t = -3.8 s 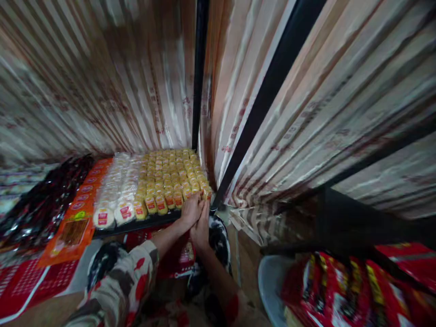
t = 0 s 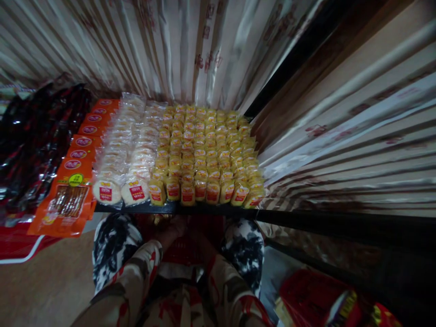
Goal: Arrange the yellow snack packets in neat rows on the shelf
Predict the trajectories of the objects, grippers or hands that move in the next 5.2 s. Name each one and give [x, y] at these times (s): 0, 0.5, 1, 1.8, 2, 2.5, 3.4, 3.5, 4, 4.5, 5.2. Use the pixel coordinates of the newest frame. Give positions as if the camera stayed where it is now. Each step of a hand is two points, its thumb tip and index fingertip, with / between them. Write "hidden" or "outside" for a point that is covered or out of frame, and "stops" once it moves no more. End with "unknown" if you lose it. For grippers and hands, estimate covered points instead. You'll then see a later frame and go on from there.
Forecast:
yellow snack packet with red label: hidden hidden hidden [186, 238] [190, 242] [210, 238] [234, 215] [237, 214] [241, 205] [242, 204] [241, 201]

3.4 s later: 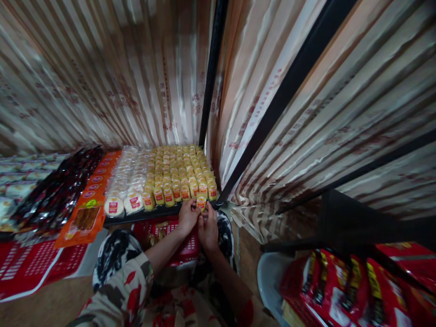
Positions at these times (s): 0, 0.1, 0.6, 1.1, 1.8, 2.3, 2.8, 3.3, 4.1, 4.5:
yellow snack packet with red label: [201, 203] [203, 202] [205, 197] stops
left hand: [197, 208]/[199, 202] [199, 207]/[200, 200] [202, 202]/[201, 196] [201, 200]/[200, 198] [200, 199]/[200, 199] [201, 201]/[201, 203] [200, 204]/[201, 206] [200, 203]/[204, 200] [202, 202]/[207, 201] [202, 202]/[207, 201]

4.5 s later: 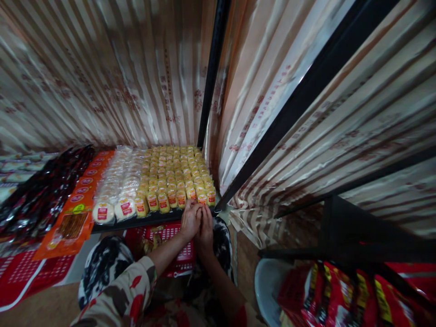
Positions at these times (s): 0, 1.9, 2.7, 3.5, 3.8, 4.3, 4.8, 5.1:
yellow snack packet with red label: hidden hidden [167, 249] [180, 229] [183, 227] [183, 228] [187, 206] [190, 202]
left hand: [199, 209]/[205, 207] [153, 244]/[156, 243] unknown

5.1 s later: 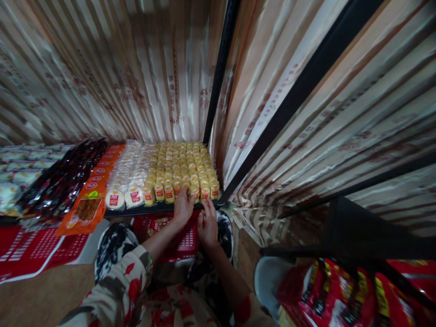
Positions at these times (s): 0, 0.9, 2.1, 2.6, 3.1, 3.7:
left hand: [193, 196]/[191, 191] [194, 197]/[193, 194] [197, 201]/[199, 202] [196, 203]/[199, 203] [197, 209]/[201, 202] [196, 206]/[200, 201]

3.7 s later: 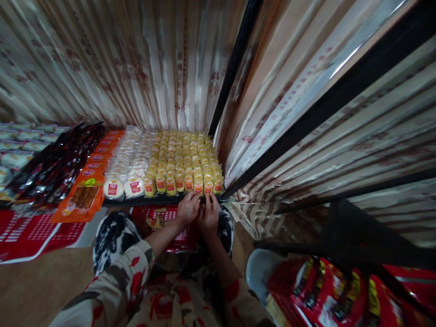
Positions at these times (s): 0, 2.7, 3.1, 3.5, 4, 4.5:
yellow snack packet with red label: hidden [167, 230] [171, 224] [179, 214] [183, 195] [188, 189]
left hand: [198, 201]/[202, 195] [162, 231]/[169, 229] [167, 219]/[169, 207] [176, 216]/[175, 212] [181, 197]/[180, 193] [186, 191]/[183, 182]

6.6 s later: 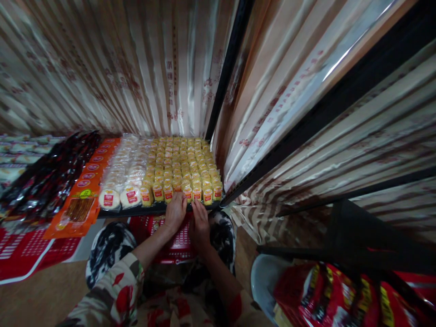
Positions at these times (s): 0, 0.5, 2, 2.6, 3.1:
right hand: [196, 217]/[192, 202] [194, 215]/[193, 199] [199, 218]/[198, 202] [200, 214]/[201, 198] [201, 214]/[202, 197]

